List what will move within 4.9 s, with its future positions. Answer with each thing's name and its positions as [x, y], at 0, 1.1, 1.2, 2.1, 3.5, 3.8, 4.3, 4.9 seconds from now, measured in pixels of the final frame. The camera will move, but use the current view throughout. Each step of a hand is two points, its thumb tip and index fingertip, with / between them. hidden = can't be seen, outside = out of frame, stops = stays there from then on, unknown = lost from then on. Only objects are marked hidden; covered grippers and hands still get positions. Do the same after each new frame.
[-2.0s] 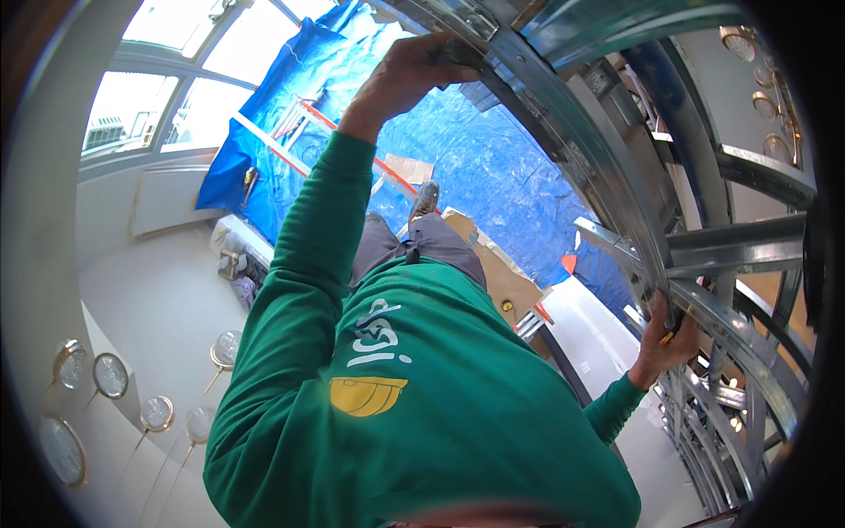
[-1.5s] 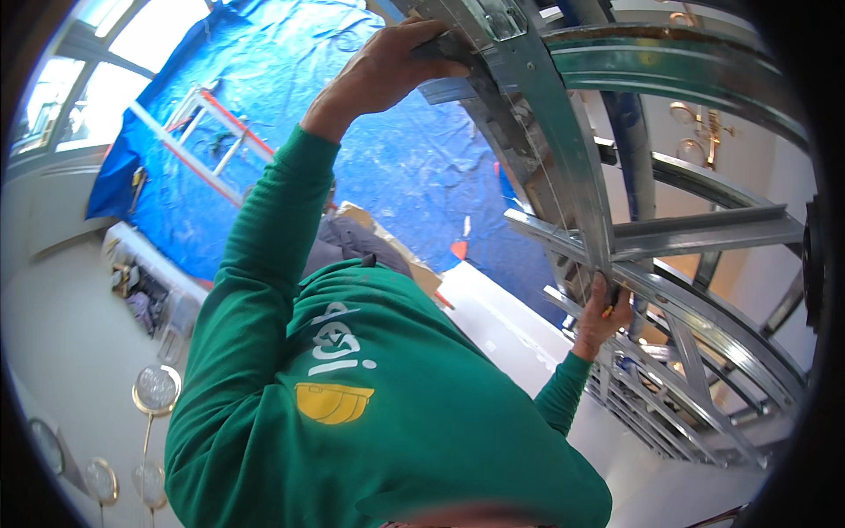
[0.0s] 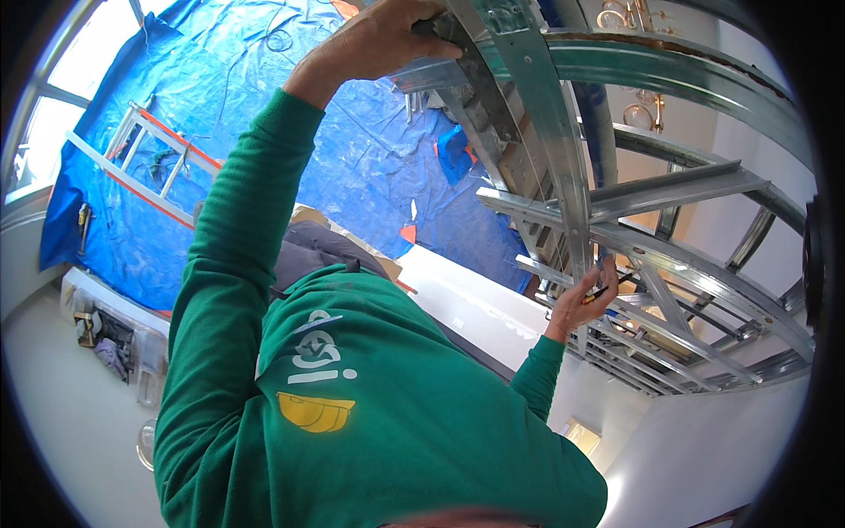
black L-shaped try square: [467, 55] [466, 53] [467, 54] [467, 57] [463, 58] [462, 56] [462, 56] [293, 150]
black marker pen with yellow end: [605, 288] [590, 244] [559, 234] [528, 146] [500, 94] [526, 135] [503, 99] [585, 165]
left hand: [458, 48]/[445, 33] [456, 48]/[446, 31] [447, 49]/[438, 32] [451, 51]/[454, 29] [450, 51]/[457, 30] [446, 51]/[448, 30] [447, 53]/[453, 31] [280, 158]/[282, 149]
right hand: [594, 268]/[609, 261] [580, 274]/[591, 234] [554, 236]/[563, 211] [513, 137]/[527, 119] [504, 134]/[506, 108] [519, 163]/[529, 137] [509, 137]/[507, 112] [567, 144]/[589, 130]

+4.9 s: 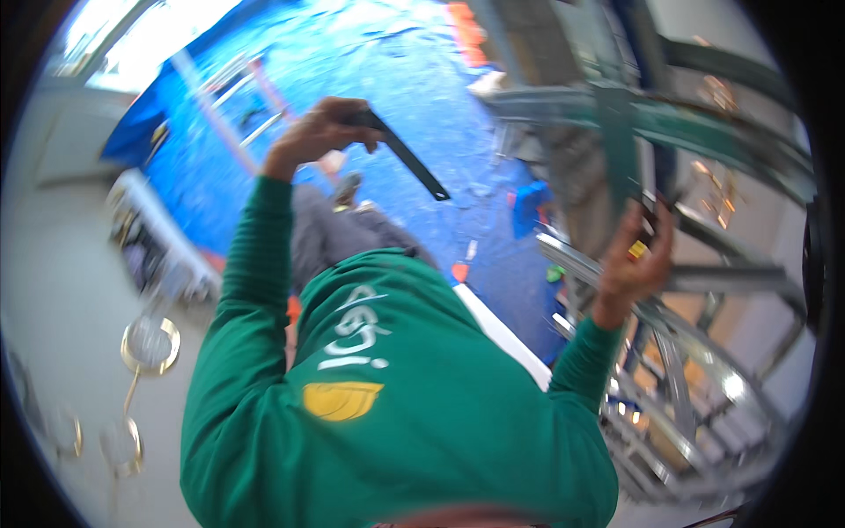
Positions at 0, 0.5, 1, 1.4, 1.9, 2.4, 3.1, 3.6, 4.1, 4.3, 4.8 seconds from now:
black L-shaped try square: [389, 137] [349, 190] [348, 117] [387, 55] [345, 19] outside outside outside stops
black marker pen with yellow end: [644, 230] [637, 220] [631, 219] [631, 226] hidden hidden hidden hidden hidden hidden hidden
left hand: [376, 140]/[379, 133] [338, 191]/[338, 186] [341, 117]/[336, 114] [379, 54]/[373, 51] [333, 14]/[335, 14] outside outside outside stops
right hand: [633, 206]/[655, 198] [624, 201]/[639, 200] [623, 204]/[634, 201] [620, 209]/[632, 208] [641, 242]/[636, 240] [641, 236]/[638, 242] [642, 231]/[630, 237] [648, 229]/[634, 234] [650, 221]/[638, 229] stops

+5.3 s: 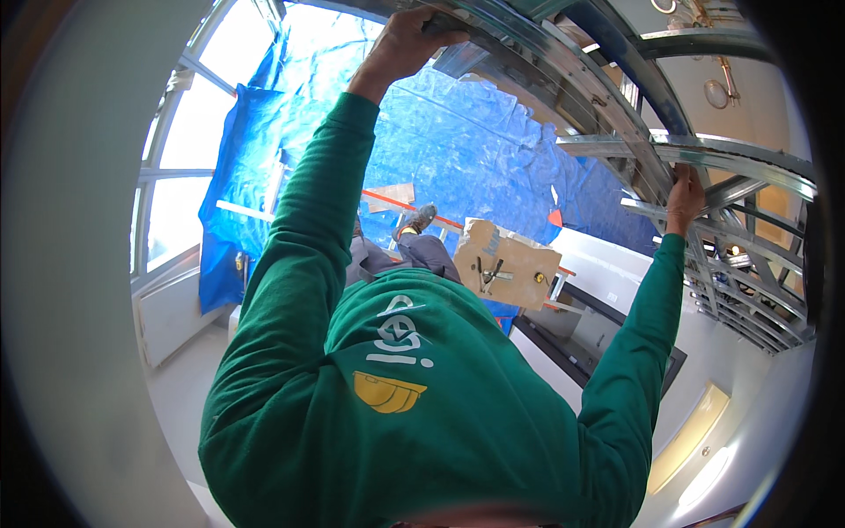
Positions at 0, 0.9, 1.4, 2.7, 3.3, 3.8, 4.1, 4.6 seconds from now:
black L-shaped try square: [470, 34] [466, 34] [469, 35] [464, 34] [409, 163] [423, 217] stops
black marker pen with yellow end: hidden [527, 86] [538, 90] [510, 74] [510, 224] [449, 239] stops
left hand: [465, 33]/[465, 21] [464, 37]/[462, 24] [459, 40]/[456, 23] [460, 38]/[457, 26] [396, 161]/[400, 158] [421, 228]/[419, 222] [418, 228]/[416, 222] [410, 188]/[401, 160]
right hand: [683, 163]/[680, 164] [507, 80]/[513, 65] [523, 78]/[528, 66] [501, 71]/[500, 52] [484, 225]/[497, 208] [432, 239]/[434, 234] [436, 240]/[438, 239] [439, 240]/[443, 237]

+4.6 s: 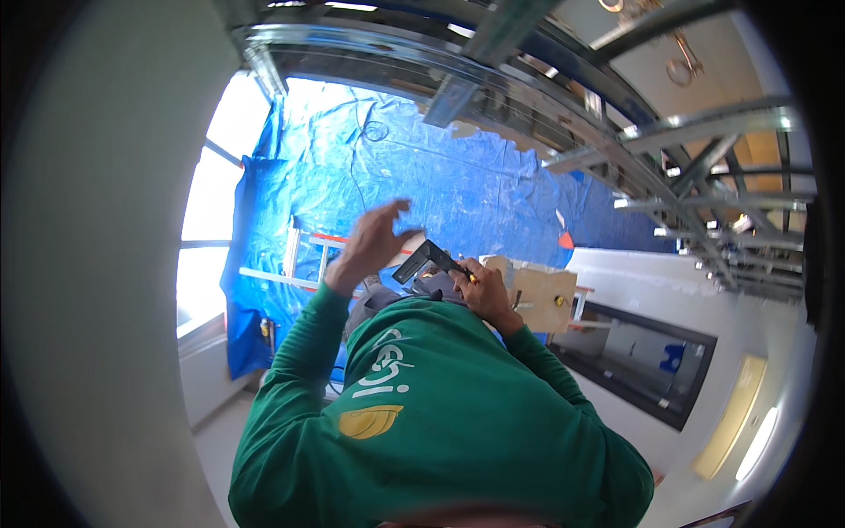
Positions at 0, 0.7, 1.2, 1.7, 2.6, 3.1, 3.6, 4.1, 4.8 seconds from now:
black L-shaped try square: [433, 253] [490, 294] [500, 289] [499, 302] [504, 295] [497, 276] [498, 266] [492, 275] [488, 282]
black marker pen with yellow end: [467, 273] hidden hidden hidden hidden hidden hidden hidden [504, 303]
left hand: [420, 231]/[408, 208] [414, 95]/[410, 83] [259, 64]/[249, 63] [261, 63]/[260, 60] [254, 69]/[252, 73] [366, 172]/[369, 168] [451, 248]/[447, 225] [287, 90]/[298, 90] [328, 46]/[321, 37]
right hand: [454, 274]/[457, 271] [493, 313]/[492, 319] [506, 306]/[506, 315] [503, 319]/[501, 326] [510, 312]/[511, 322] [507, 292]/[511, 302] [509, 281]/[514, 286] [503, 291]/[510, 299] [496, 301]/[498, 308]

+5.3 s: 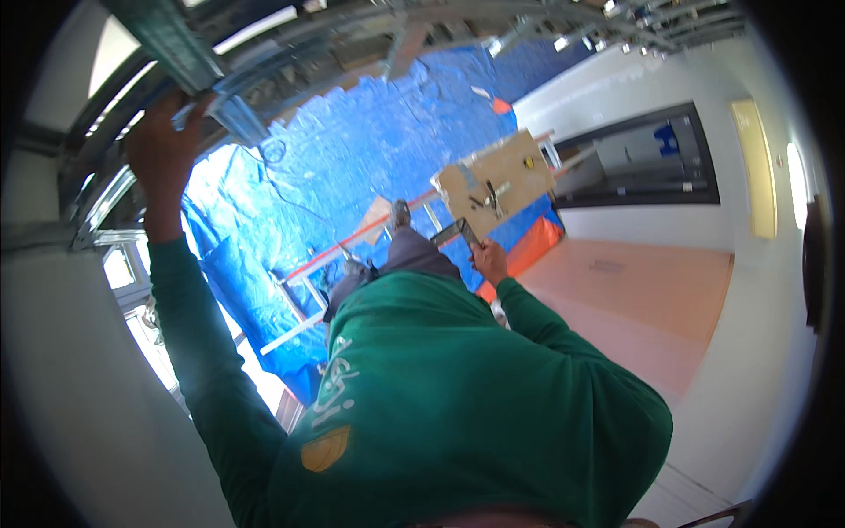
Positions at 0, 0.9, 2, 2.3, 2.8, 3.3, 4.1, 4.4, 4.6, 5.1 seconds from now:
black L-shaped try square: [462, 230] [463, 263] [515, 210] [494, 194] stops
black marker pen with yellow end: [482, 251] [502, 300] [484, 224] [480, 207] [462, 244] [444, 279] hidden hidden hidden hidden
left hand: [207, 99]/[178, 94] [193, 101]/[156, 99] [155, 128]/[145, 120] [157, 120]/[139, 126] [138, 144]/[151, 121] [166, 111]/[148, 113] [204, 98]/[185, 101] [182, 121]/[179, 106] [156, 146]/[168, 118] [160, 142]/[172, 117]
right hand: [472, 244]/[475, 251] [471, 277]/[473, 278] [521, 219]/[518, 218] [477, 205]/[472, 208] [459, 243]/[456, 248] [439, 292]/[443, 290] [463, 273]/[468, 273] [497, 283]/[497, 288] [512, 286]/[511, 299] [518, 294]/[522, 303]

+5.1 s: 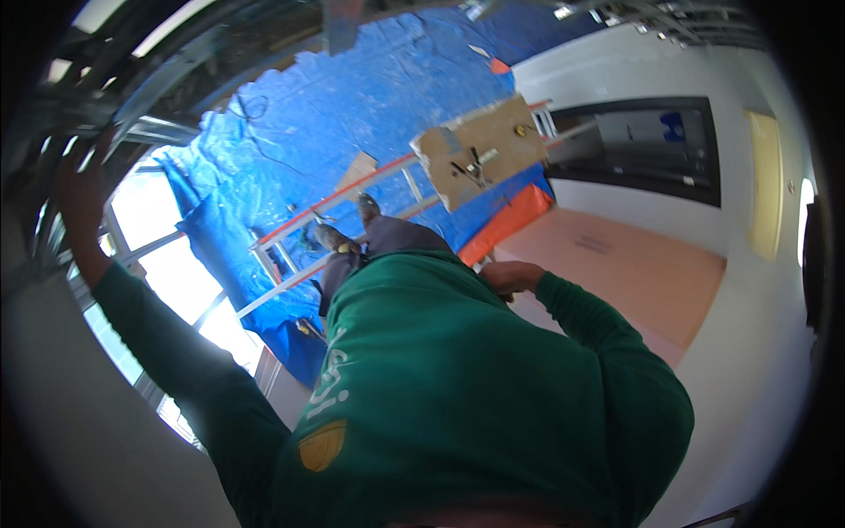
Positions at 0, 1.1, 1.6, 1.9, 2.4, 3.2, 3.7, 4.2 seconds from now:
black marker pen with yellow end: hidden hidden hidden [390, 218] [380, 236] [379, 204] [395, 185] [388, 188]
left hand: [95, 155]/[103, 127] [109, 117]/[116, 99] [106, 133]/[106, 122] [112, 134]/[102, 128] [113, 136]/[102, 130] [95, 150]/[85, 140] [92, 139]/[83, 138] [90, 135]/[79, 136]
right hand: [480, 291]/[485, 300] [763, 272]/[741, 222] [668, 143]/[613, 121] [384, 229]/[385, 231] [381, 244]/[384, 244] [372, 212]/[374, 213] [387, 190]/[389, 204] [386, 186]/[383, 202]

